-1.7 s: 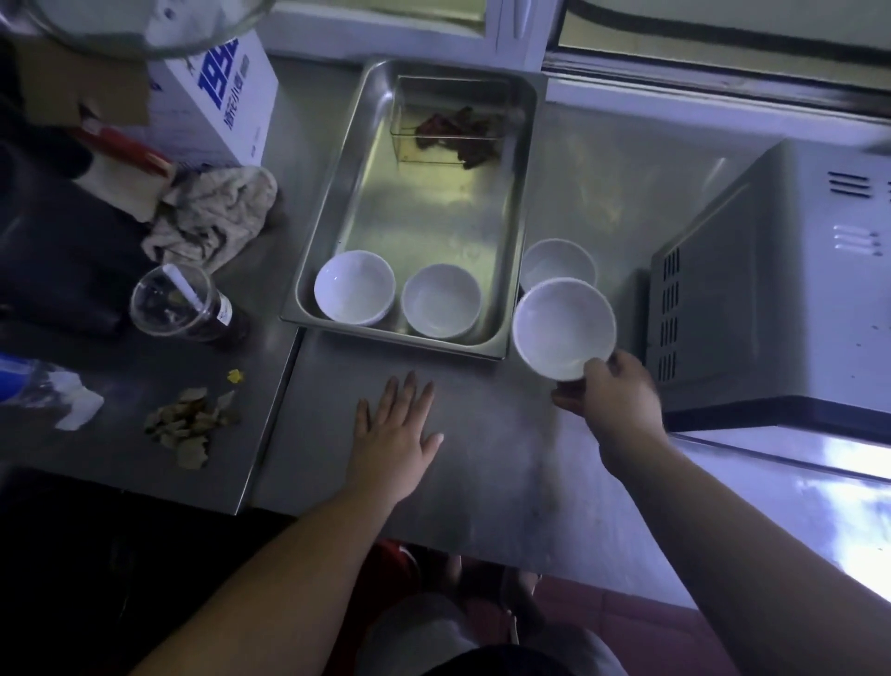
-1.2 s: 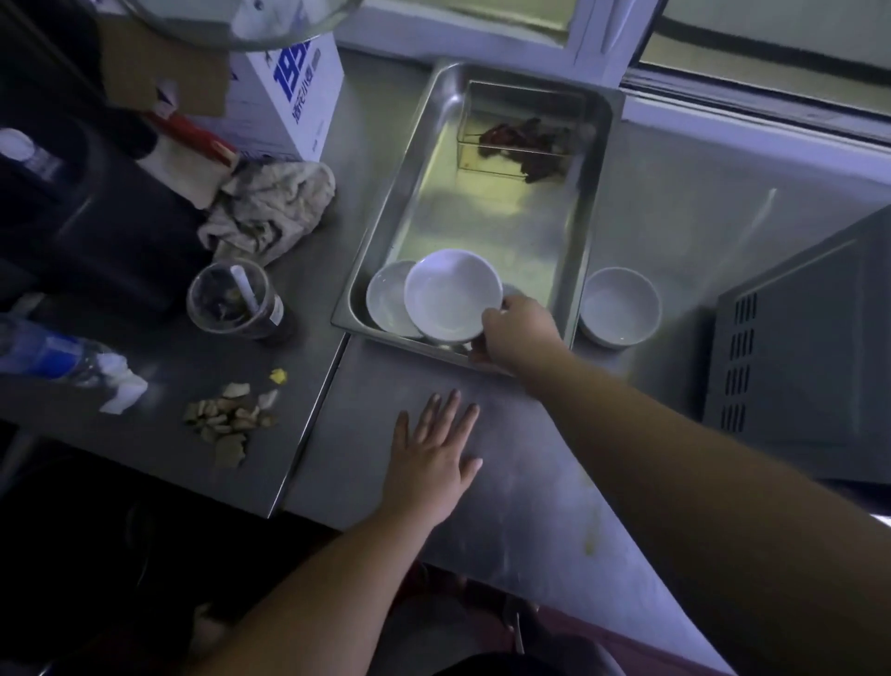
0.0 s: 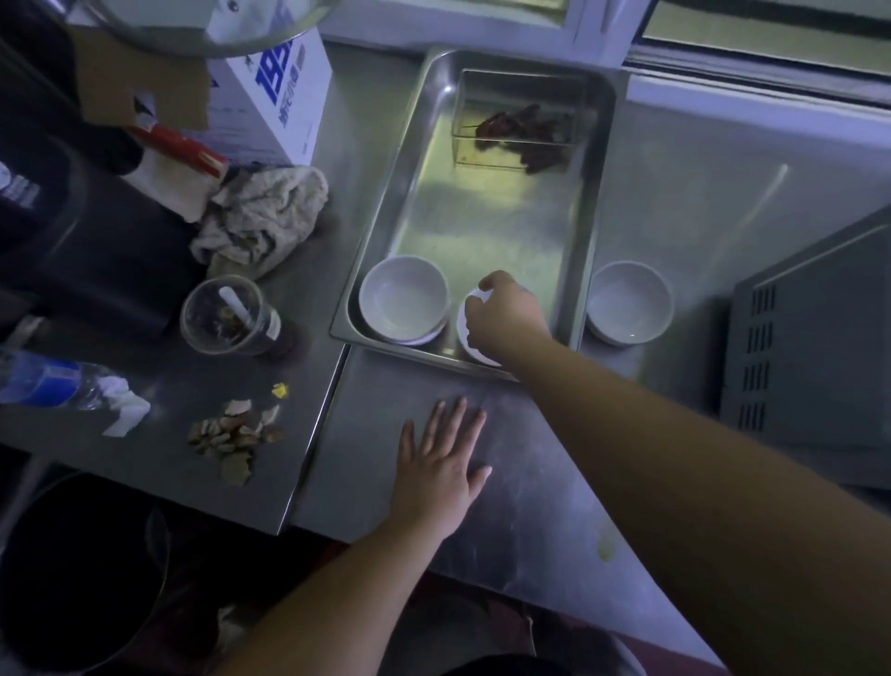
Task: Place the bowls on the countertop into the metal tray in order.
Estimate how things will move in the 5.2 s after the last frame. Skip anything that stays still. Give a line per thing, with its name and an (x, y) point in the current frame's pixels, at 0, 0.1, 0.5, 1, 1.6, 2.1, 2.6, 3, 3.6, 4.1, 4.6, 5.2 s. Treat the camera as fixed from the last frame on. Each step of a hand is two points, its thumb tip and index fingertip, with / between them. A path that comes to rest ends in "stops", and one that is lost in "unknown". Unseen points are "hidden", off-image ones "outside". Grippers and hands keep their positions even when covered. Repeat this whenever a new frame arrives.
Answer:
white ceramic bowl: (629, 302) (629, 302) (629, 302) (630, 302) (627, 264) (516, 312) (507, 317) stops
left hand: (484, 466)/(474, 411) (484, 465)/(474, 411) (484, 467)/(473, 414) (482, 468)/(473, 412) (486, 465)/(477, 409) (486, 463)/(476, 408) (485, 463)/(476, 409) (486, 462)/(477, 408) (489, 463)/(478, 409) (552, 493)/(544, 434) (570, 499)/(567, 436) (571, 500)/(568, 436)
right hand: (476, 297)/(480, 290) (499, 298)/(501, 292) (627, 335)/(621, 343) (643, 334)/(638, 336) (657, 311)/(649, 299) (559, 341)/(543, 343) (543, 347)/(532, 350) (543, 342)/(538, 345) (620, 350)/(614, 345) outside outside outside

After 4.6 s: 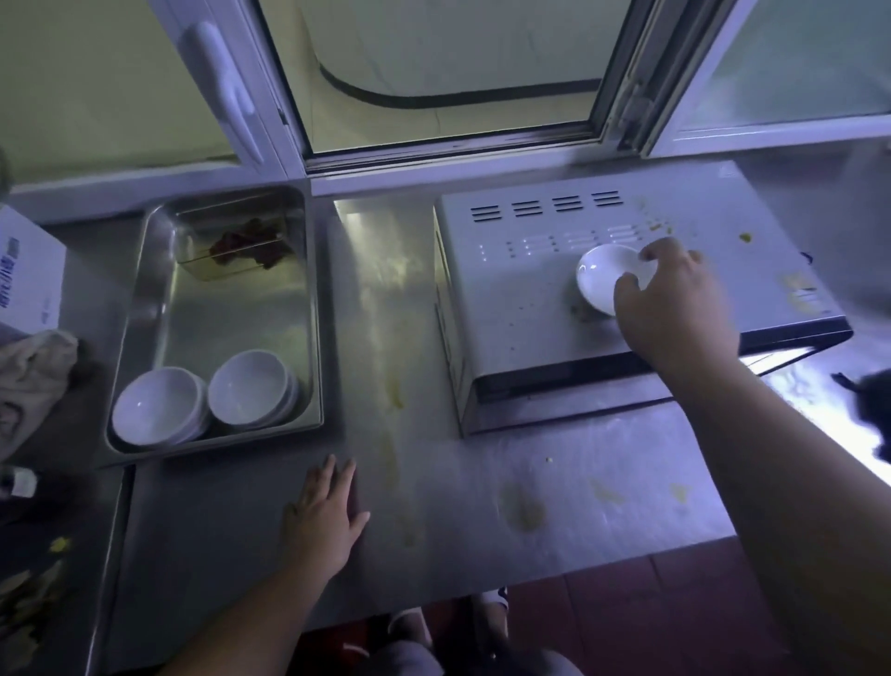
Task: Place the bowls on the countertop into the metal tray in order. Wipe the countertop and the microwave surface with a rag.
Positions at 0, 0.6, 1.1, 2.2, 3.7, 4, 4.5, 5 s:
small white saucer: (617, 279) (608, 279) (461, 272) (281, 319) (266, 334) stops
left hand: (368, 509)/(350, 458) (369, 508)/(351, 457) (364, 521)/(342, 471) (304, 508)/(280, 459) (304, 506)/(281, 456) (286, 498)/(271, 449) (299, 519)/(295, 488) (430, 529)/(423, 490)
right hand: (636, 273)/(648, 253) (661, 287)/(646, 286) (503, 273)/(487, 270) (298, 319)/(297, 313) (287, 340)/(295, 334) (320, 407)/(331, 395) (372, 476)/(392, 458) (503, 542)/(519, 506)

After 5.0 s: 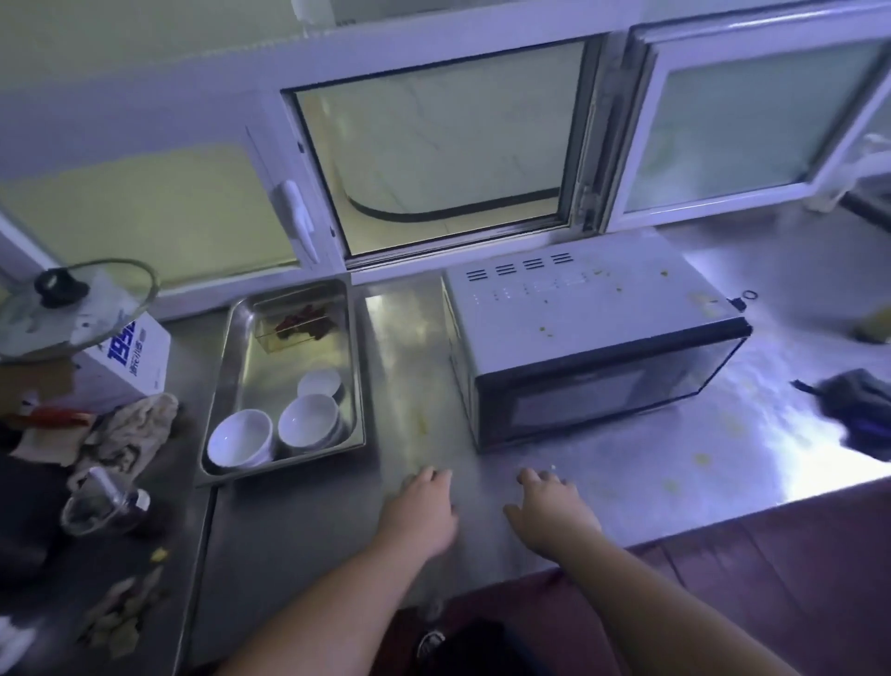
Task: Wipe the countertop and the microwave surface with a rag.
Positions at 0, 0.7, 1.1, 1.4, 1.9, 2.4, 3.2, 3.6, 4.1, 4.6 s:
dark gray and purple rag: (856, 408) (856, 408) (856, 408) (856, 408) (856, 408) (860, 417) (744, 363) (669, 345) (731, 433) (736, 439)
left hand: (454, 502)/(448, 478) (707, 563)/(684, 524) (764, 516)/(746, 487) (793, 446)/(775, 429) (783, 411)/(768, 399) (792, 392)/(768, 386) (768, 412)/(749, 409) (752, 434)/(732, 423) (752, 433)/(740, 426) (753, 446)/(741, 437)
right hand: (510, 504)/(524, 484) (810, 605)/(812, 585) (890, 564)/outside (880, 473)/(887, 461) (869, 412)/(879, 403) outside/(888, 370) (785, 355)/(759, 333) (706, 344)/(671, 330) (791, 420)/(749, 422) (794, 440)/(751, 434)

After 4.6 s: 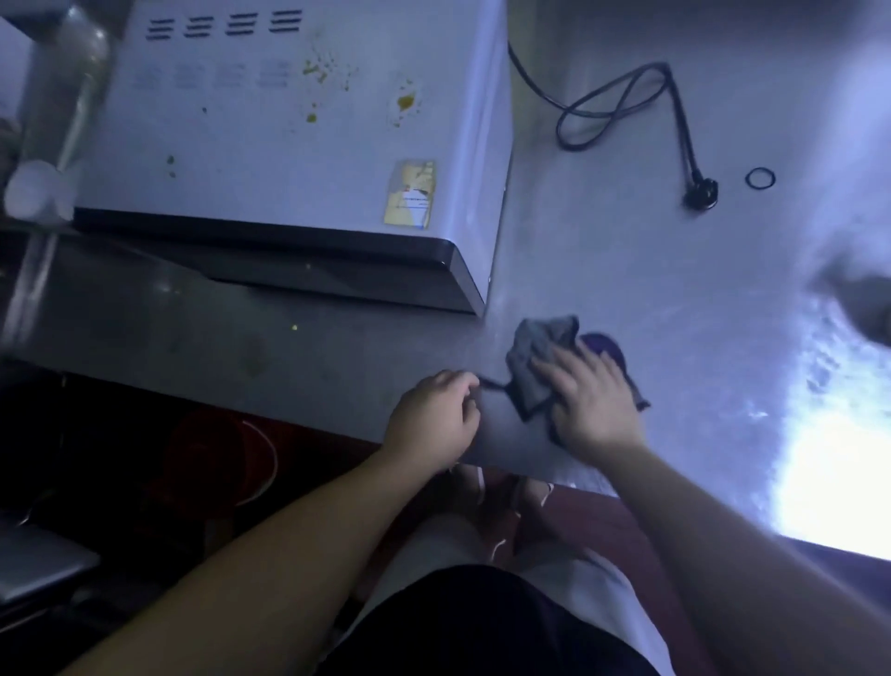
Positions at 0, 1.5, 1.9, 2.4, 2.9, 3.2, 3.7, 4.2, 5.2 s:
dark gray and purple rag: (568, 374) (424, 377) (478, 368) (410, 392) (406, 368) (377, 374) (250, 363) (251, 326) (216, 303)
left hand: (468, 403)/(474, 386) (283, 400)/(295, 382) (286, 400)/(295, 380) (281, 403)/(291, 384) (230, 399)/(241, 382) (180, 383)/(195, 368) (127, 366)/(140, 356) (110, 359)/(122, 351) (102, 326)/(112, 320)
right hand: (560, 415)/(537, 383) (380, 407)/(393, 354) (447, 386)/(455, 344) (385, 427)/(374, 382) (356, 395)/(379, 345) (320, 392)/(352, 359) (194, 390)/(201, 350) (195, 350)/(208, 308) (170, 321)/(174, 294)

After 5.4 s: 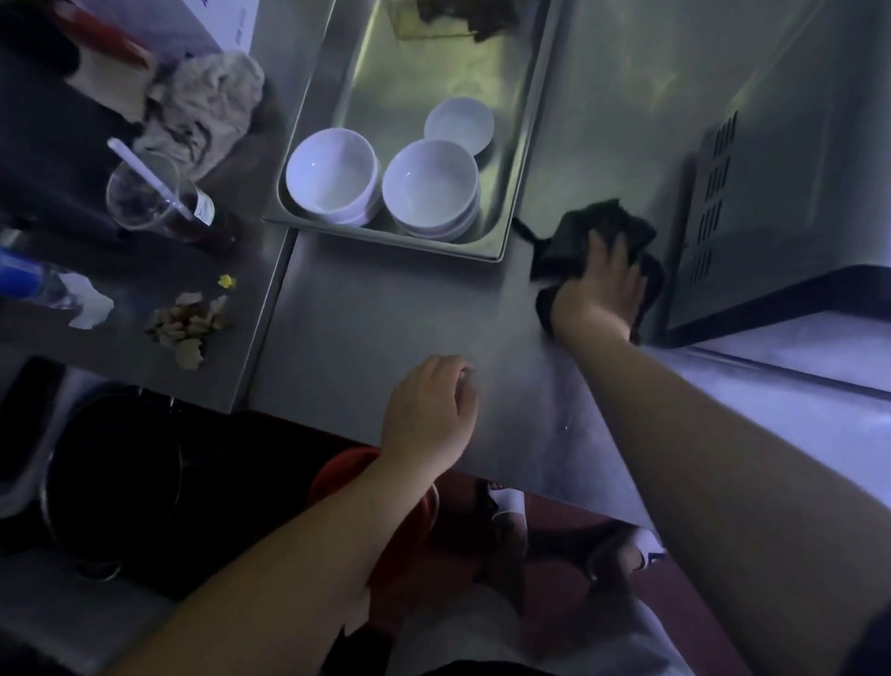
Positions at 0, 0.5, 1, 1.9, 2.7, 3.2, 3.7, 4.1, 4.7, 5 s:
dark gray and purple rag: (596, 262) (536, 292) (600, 197) (584, 513) outside outside outside outside outside outside
left hand: (465, 380)/(467, 368) (465, 348)/(465, 337) (460, 365)/(460, 349) (474, 412)/(466, 362) (825, 485)/(821, 417) outside outside outside outside outside
right hand: (584, 288)/(597, 235) (530, 327)/(517, 286) (583, 230)/(594, 177) (585, 566)/(555, 507) outside unknown

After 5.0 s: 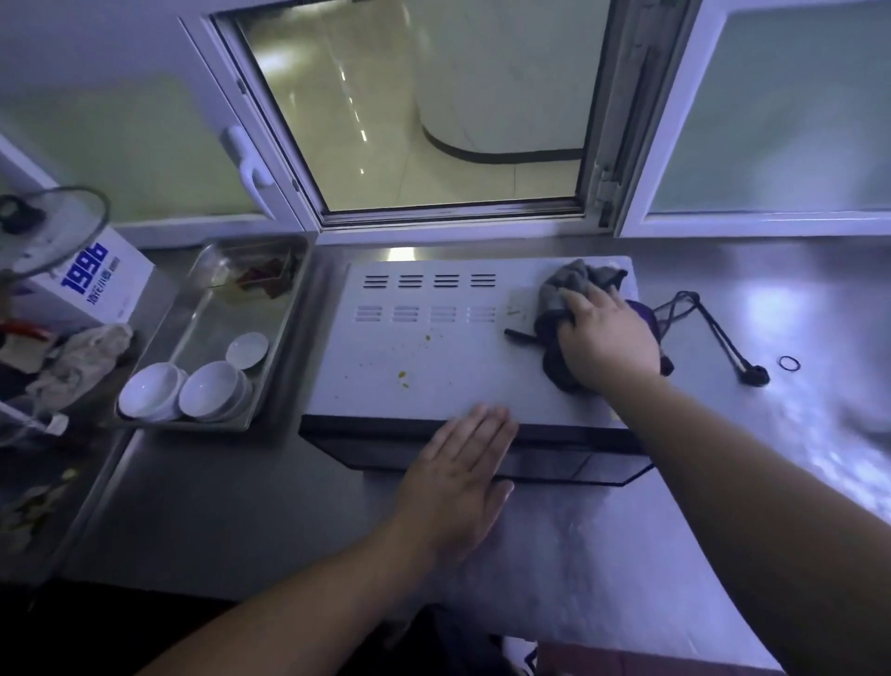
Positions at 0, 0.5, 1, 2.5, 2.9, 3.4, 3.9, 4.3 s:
dark gray and purple rag: (592, 321) (568, 415) (526, 309) (458, 371) (452, 286) (420, 345) (400, 409) (389, 323)
left hand: (506, 478)/(503, 419) (463, 477)/(462, 418) (458, 476)/(458, 418) (372, 472)/(379, 423) (373, 473)/(381, 423) (371, 474)/(380, 424) (306, 467)/(324, 424) (315, 465)/(323, 421)
right hand: (566, 321)/(561, 300) (539, 435)/(537, 394) (504, 308)/(508, 280) (428, 373)/(441, 340) (429, 283)/(439, 258) (393, 352)/(403, 318) (371, 423)/(386, 378) (360, 324)/(377, 292)

